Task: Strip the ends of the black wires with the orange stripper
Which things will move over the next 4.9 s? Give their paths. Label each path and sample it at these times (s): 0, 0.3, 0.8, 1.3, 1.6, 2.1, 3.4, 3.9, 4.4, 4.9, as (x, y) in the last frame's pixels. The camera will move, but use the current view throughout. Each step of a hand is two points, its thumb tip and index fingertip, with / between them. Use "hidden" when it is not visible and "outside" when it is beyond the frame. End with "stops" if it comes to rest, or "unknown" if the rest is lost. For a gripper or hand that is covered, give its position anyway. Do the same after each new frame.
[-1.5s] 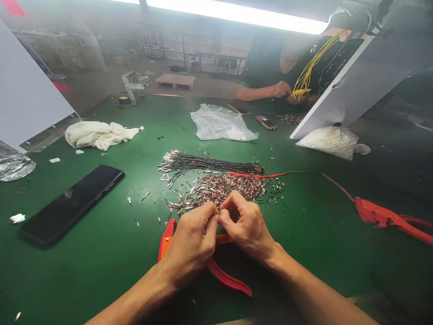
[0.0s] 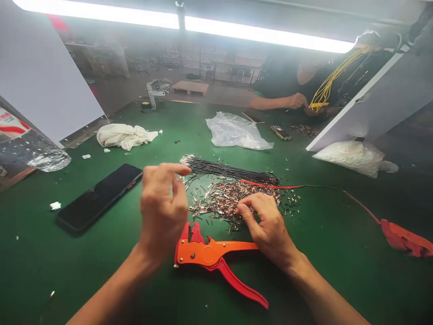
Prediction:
orange and red wire stripper: (214, 256) (214, 256) (214, 256) (214, 256) (214, 256) (214, 256) (224, 215) (222, 221) stops
short wire piece: hidden hidden hidden hidden (198, 186) (200, 196) (189, 189) (190, 189) (190, 193) (188, 195)
left hand: (180, 180)/(192, 174) (177, 170)/(185, 170) (176, 184)/(182, 185) (181, 184)/(185, 182) (191, 196)/(201, 183) (192, 202)/(198, 204) (183, 193)/(187, 192) (182, 194)/(189, 191) (182, 194)/(187, 196) (181, 195)/(189, 199)
right hand: (241, 205)/(239, 213) (243, 201)/(240, 202) (219, 198)/(219, 202) (196, 185)/(198, 178) (202, 190)/(203, 196) (206, 213)/(211, 215) (224, 233)/(209, 223) (220, 264)/(202, 242) (217, 266)/(203, 248) (215, 268)/(204, 250)

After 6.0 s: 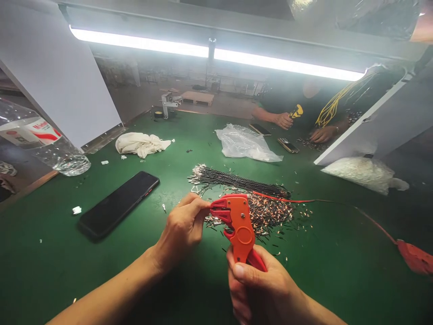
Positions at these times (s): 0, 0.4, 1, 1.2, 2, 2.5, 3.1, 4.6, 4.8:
orange and red wire stripper: (243, 235) (242, 232) (248, 223) (247, 224) (246, 223) (242, 221) (243, 221) (247, 219) (256, 218)
thin black wire: hidden hidden hidden hidden hidden hidden hidden (196, 197) (204, 211)
left hand: (208, 208)/(216, 213) (206, 208)/(211, 218) (208, 206)/(212, 197) (206, 206)/(213, 202) (200, 196)/(201, 189) (201, 196)/(203, 197) (196, 188)/(198, 194) (195, 202)/(190, 200) (211, 223)/(207, 218)
right hand: (236, 267)/(238, 272) (234, 260)/(239, 267) (240, 239)/(247, 255) (250, 239)/(240, 249) (251, 235)/(234, 236) (245, 235)/(231, 236) (246, 235)/(232, 235) (249, 237)/(233, 233) (253, 243)/(230, 229)

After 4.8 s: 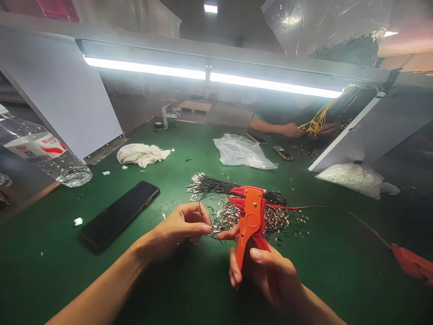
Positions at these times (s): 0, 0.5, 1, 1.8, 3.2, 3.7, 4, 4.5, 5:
orange and red wire stripper: (252, 226) (248, 236) (252, 237) (317, 201) (265, 216) (234, 250) stops
thin black wire: (204, 219) (217, 243) (210, 229) (188, 187) (174, 189) (181, 194) (184, 196) stops
left hand: (211, 231)/(206, 227) (223, 254)/(221, 252) (204, 215)/(208, 222) (181, 186)/(189, 190) (171, 194)/(170, 191) (178, 199)/(178, 195) (181, 201)/(181, 196) (185, 204)/(187, 196) (186, 198)/(189, 196)
right hand: (251, 250)/(228, 236) (252, 265)/(228, 248) (257, 273)/(226, 260) (307, 212)/(297, 202) (257, 241)/(247, 222) (236, 261)/(233, 235) stops

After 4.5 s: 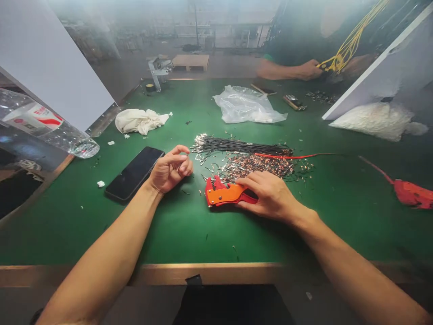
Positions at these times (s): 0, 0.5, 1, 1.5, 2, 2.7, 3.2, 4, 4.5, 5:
orange and red wire stripper: (234, 194) (235, 195) (261, 159) (244, 173) (243, 179) (241, 181) (244, 181) (250, 170) (248, 169) (249, 179)
thin black wire: (187, 153) (189, 151) (190, 150) (188, 147) (185, 151) (183, 155) (184, 156) (185, 230) (227, 231) (168, 199)
left hand: (188, 159)/(188, 152) (188, 154)/(191, 153) (193, 153)/(189, 153) (192, 149)/(195, 151) (200, 153)/(203, 153) (204, 154)/(207, 155) (207, 156)/(208, 158) (236, 195)/(243, 199) (247, 208)/(245, 217) (210, 167)/(213, 170)
right hand: (237, 202)/(238, 185) (237, 201)/(237, 185) (259, 170)/(249, 170) (246, 204)/(231, 184) (244, 205)/(229, 192) (242, 209)/(227, 196) (243, 207)/(229, 198) (252, 198)/(237, 176) (251, 212)/(229, 184) (248, 216)/(232, 188)

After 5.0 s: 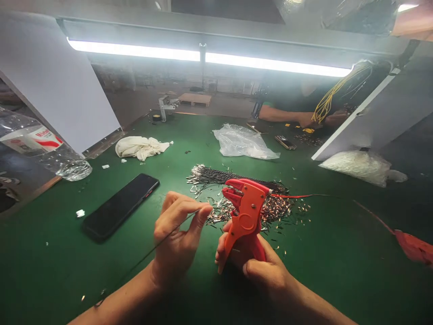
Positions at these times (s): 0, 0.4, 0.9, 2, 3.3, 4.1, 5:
orange and red wire stripper: (246, 223) (240, 227) (241, 229) (257, 210) (245, 230) (243, 232) (250, 227)
thin black wire: (154, 247) (164, 273) (168, 292) (183, 219) (174, 191) stops
left hand: (205, 208)/(209, 213) (215, 217)/(218, 223) (221, 226)/(224, 232) (238, 229)/(236, 242) (198, 188)/(203, 189) (196, 189)/(204, 191) (206, 193)/(210, 197)
right hand: (245, 274)/(227, 233) (240, 284)/(225, 243) (230, 256)/(225, 257) (242, 239)/(237, 228) (240, 277)/(225, 255) (239, 280)/(224, 256) (242, 258)/(240, 268)

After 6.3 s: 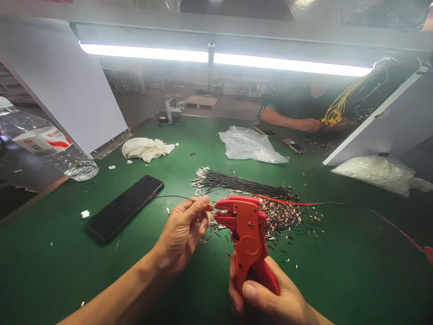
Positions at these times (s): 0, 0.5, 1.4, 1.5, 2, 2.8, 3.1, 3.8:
orange and red wire stripper: (250, 244) (248, 243) (254, 243) (254, 243) (255, 231) (248, 245) (248, 247) (246, 250)
thin black wire: (175, 197) (184, 198) (190, 198) (188, 198) (184, 196) (184, 199) (184, 199) (189, 201)
right hand: (246, 289)/(235, 287) (241, 283)/(232, 279) (244, 276)/(246, 281) (244, 274)/(248, 283) (255, 262)/(236, 260) (243, 285)/(231, 279) (242, 289)/(230, 282) (238, 289)/(234, 289)

